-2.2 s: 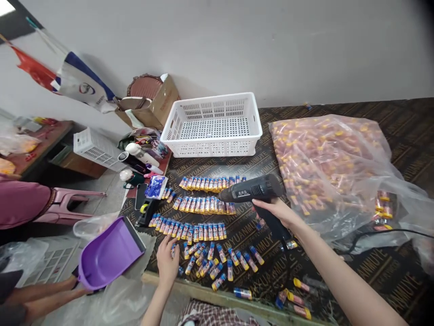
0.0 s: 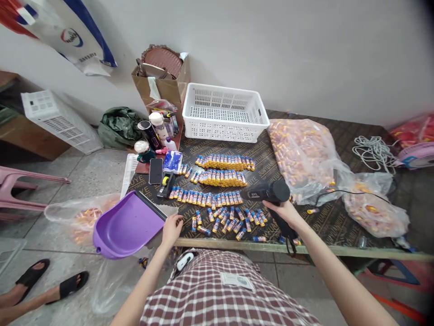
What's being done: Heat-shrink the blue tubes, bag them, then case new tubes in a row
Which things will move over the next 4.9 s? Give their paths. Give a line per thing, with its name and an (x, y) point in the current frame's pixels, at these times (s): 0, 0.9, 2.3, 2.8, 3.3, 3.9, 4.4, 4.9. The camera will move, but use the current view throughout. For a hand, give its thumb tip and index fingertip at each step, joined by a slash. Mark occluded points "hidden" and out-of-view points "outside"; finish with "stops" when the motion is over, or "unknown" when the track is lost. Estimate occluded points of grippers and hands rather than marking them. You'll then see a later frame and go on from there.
black heat gun: (270, 193) (300, 215) (261, 205) (229, 196) (252, 208) (223, 195) (211, 192) (210, 197)
bunch of blue tubes with yellow caps: (207, 197) (216, 201) (212, 207) (202, 205) (204, 202) (201, 210) (199, 216) (199, 216)
left hand: (179, 221)/(181, 217) (236, 207)/(238, 201) (215, 220)/(216, 209) (179, 208)/(180, 202) (207, 201)/(196, 189) (194, 214)/(187, 204) (179, 217)/(180, 211) (177, 221)/(182, 212)
right hand: (265, 202)/(265, 199) (288, 219)/(287, 223) (256, 213)/(256, 210) (227, 206)/(227, 199) (248, 217)/(248, 210) (220, 205)/(220, 197) (207, 203)/(208, 196) (208, 209)/(208, 199)

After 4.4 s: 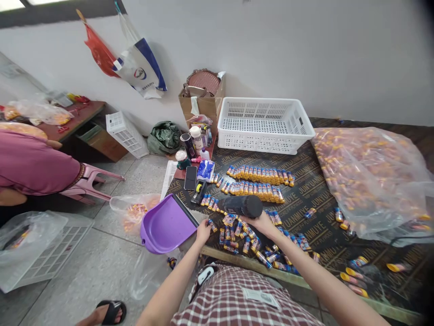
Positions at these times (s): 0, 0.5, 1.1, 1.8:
black heat gun: (245, 206) (244, 212) (294, 232) (251, 226)
left hand: (209, 227)/(210, 220) (207, 230)/(212, 222) (231, 225)/(228, 214) (198, 233)/(198, 228)
right hand: (241, 217)/(241, 210) (242, 224)/(242, 214) (289, 245)/(288, 243) (247, 240)/(247, 230)

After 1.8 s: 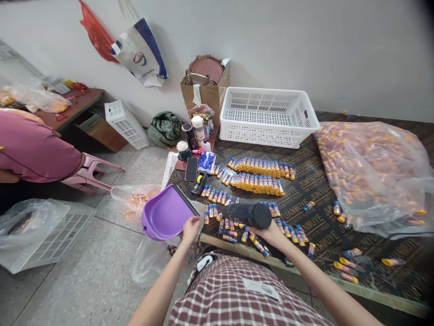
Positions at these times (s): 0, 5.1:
black heat gun: (252, 216) (347, 187)
left hand: (199, 222)/(199, 217) (221, 243)/(220, 253)
right hand: (248, 228)/(248, 219) (336, 194)/(336, 199)

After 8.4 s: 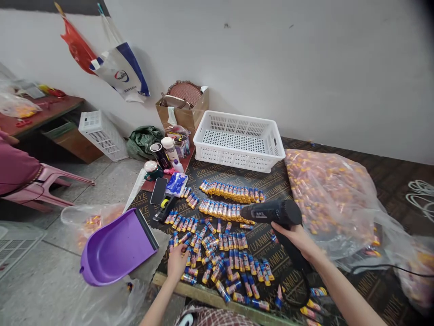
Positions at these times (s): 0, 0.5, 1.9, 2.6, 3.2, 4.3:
black heat gun: (277, 213) (249, 204) (307, 228) (303, 222) (269, 211) (296, 219)
bunch of blue tubes with yellow caps: (217, 256) (219, 256) (231, 254) (231, 254) (219, 258) (219, 254)
left hand: (186, 251)/(188, 248) (195, 246)/(197, 245) (238, 212)/(236, 214) (228, 210)/(222, 202) (209, 251)/(212, 247) (209, 220)/(202, 215)
right hand: (271, 222)/(272, 227) (248, 215)/(249, 216) (300, 235)/(297, 239) (299, 229)/(297, 231) (265, 219)/(265, 224) (289, 226)/(289, 230)

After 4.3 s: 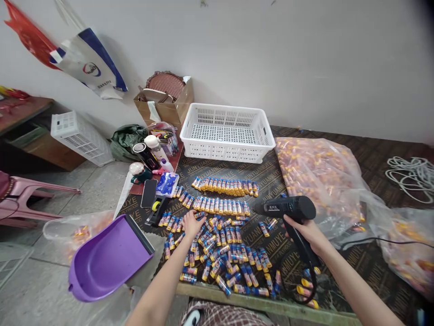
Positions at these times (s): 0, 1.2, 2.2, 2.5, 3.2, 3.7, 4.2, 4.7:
black heat gun: (289, 208) (199, 187) (292, 216) (294, 214) (311, 222) (280, 211) (246, 201) (221, 199)
bunch of blue tubes with yellow caps: (220, 255) (220, 255) (220, 255) (219, 248) (230, 253) (225, 252) (220, 249) (217, 248)
left hand: (204, 218)/(196, 214) (167, 251)/(171, 248) (210, 198)/(204, 193) (212, 212)/(206, 206) (239, 209)/(238, 202) (220, 218)/(220, 214) (222, 235)/(226, 232) (180, 254)/(183, 250)
right hand: (282, 216)/(283, 220) (197, 198)/(200, 194) (282, 223)/(283, 226) (287, 222)/(286, 226) (304, 230)/(301, 233) (278, 220)/(278, 222) (244, 210)/(246, 212) (221, 210)/(222, 207)

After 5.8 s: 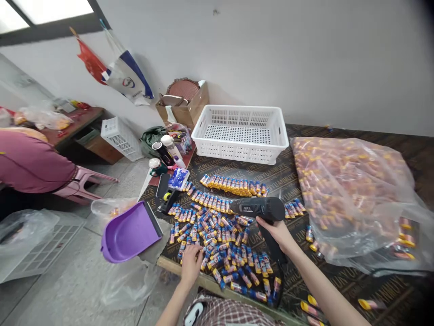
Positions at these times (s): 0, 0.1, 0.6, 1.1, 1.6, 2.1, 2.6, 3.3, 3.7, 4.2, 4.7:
black heat gun: (261, 209) (250, 205) (214, 193) (285, 215) (350, 220) (302, 213) (238, 198) (314, 220) (299, 216) (275, 210) (260, 206)
left hand: (200, 252)/(204, 250) (195, 255)/(199, 253) (175, 249)/(179, 247) (192, 240)/(193, 239) (219, 251)/(218, 250) (221, 264)/(223, 262) (204, 254)/(208, 253) (246, 211)/(246, 206) (236, 209)/(234, 207) (234, 210)/(234, 213) (218, 206)/(218, 209)
right hand: (257, 218)/(258, 220) (247, 213)/(248, 213) (210, 202)/(214, 197) (279, 223)/(281, 226) (338, 228)/(339, 225) (298, 222)/(297, 225) (236, 209)/(236, 201) (305, 228)/(306, 234) (292, 224)/(292, 228) (270, 217)/(271, 222) (255, 215)/(257, 218)

